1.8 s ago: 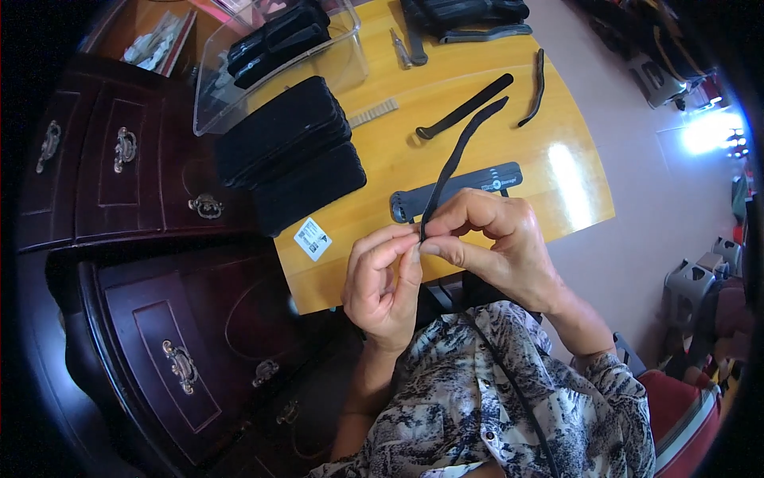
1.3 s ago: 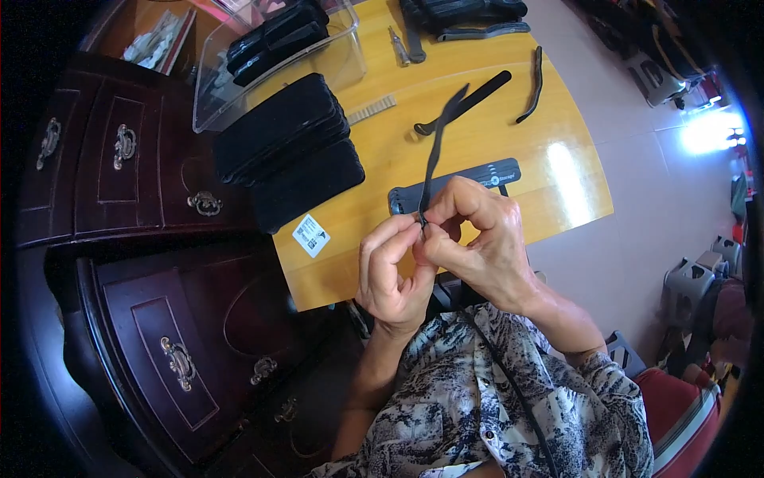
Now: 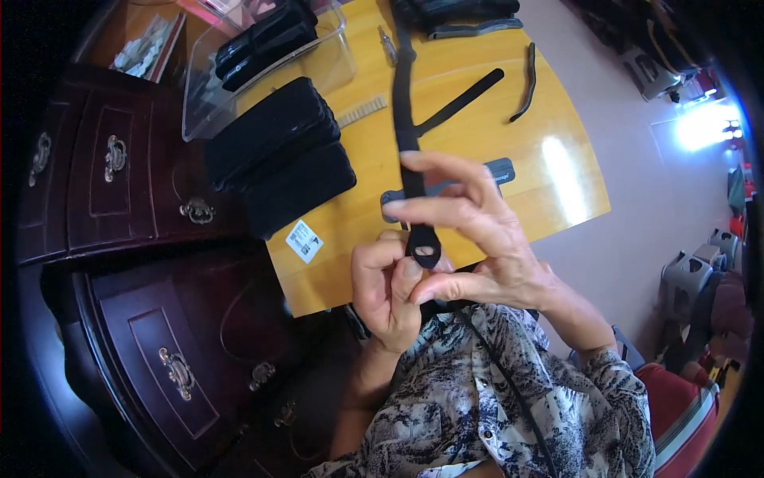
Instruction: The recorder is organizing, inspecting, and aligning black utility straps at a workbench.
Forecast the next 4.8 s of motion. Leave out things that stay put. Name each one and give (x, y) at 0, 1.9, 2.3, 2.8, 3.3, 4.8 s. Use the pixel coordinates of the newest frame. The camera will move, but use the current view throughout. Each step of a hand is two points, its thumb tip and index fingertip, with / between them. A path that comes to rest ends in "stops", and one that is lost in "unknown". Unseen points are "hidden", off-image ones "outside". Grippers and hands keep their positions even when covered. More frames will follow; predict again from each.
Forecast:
black hook-and-loop strap: (405, 131) (487, 321) (381, 99) (370, 101) (362, 118) (362, 118)
black hook-and-loop strap: (405, 131) hidden (648, 120) (543, 220) (465, 234) (461, 220)
left hand: (410, 263)/(414, 258) (414, 328)/(418, 325) (372, 132)/(374, 136) (375, 130)/(367, 111) (448, 231)/(449, 217) (391, 241)/(389, 231)

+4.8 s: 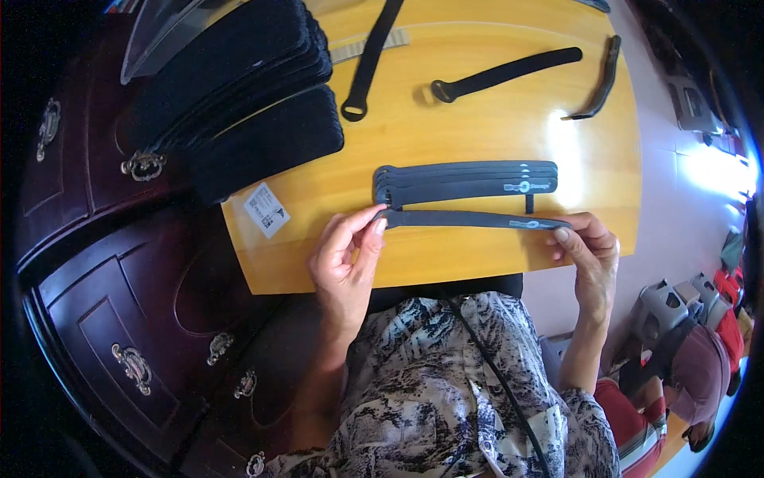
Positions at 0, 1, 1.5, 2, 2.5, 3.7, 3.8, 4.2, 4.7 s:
black hook-and-loop strap: (475, 219) (471, 206) (470, 205) (467, 203) (467, 201) (468, 197) stops
left hand: (381, 226)/(379, 210) (387, 213)/(378, 207) (388, 210)/(378, 207) (385, 209)/(375, 208) (380, 209)/(366, 201) (380, 207)/(376, 206) (379, 206)/(376, 205) (437, 211)/(432, 203) (445, 118)/(449, 100)
right hand: (560, 228)/(553, 221) (566, 210)/(567, 215) (564, 206)/(565, 212) (558, 203)/(560, 209) (552, 199)/(555, 208) (550, 189)/(558, 196) (550, 189)/(557, 196) (491, 195)/(511, 199) (496, 139)/(508, 126)

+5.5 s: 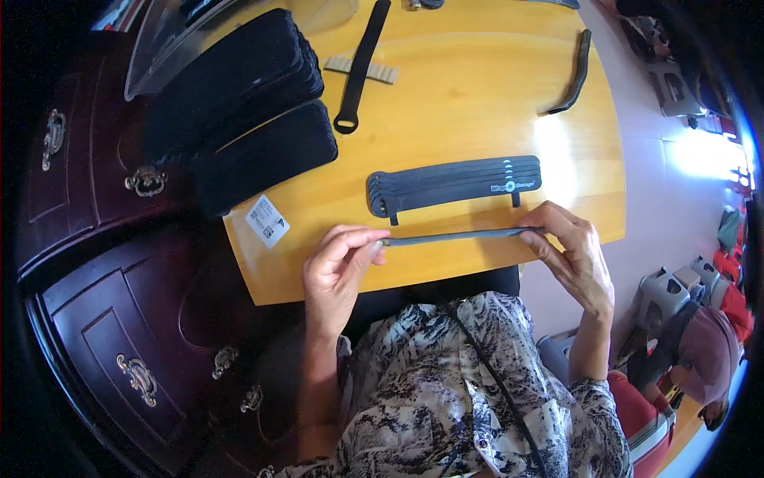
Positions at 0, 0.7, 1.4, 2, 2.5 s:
black hook-and-loop strap: (456, 237) (462, 211) (460, 209) (460, 207) (451, 205)
left hand: (374, 244)/(381, 235) (379, 216)/(371, 211) (379, 218)/(368, 211) (382, 216)/(373, 210) (375, 217)/(366, 214)
right hand: (519, 241)/(527, 229) (542, 205)/(542, 210) (540, 198)/(540, 205) (544, 196)/(545, 202) (532, 197)/(538, 199)

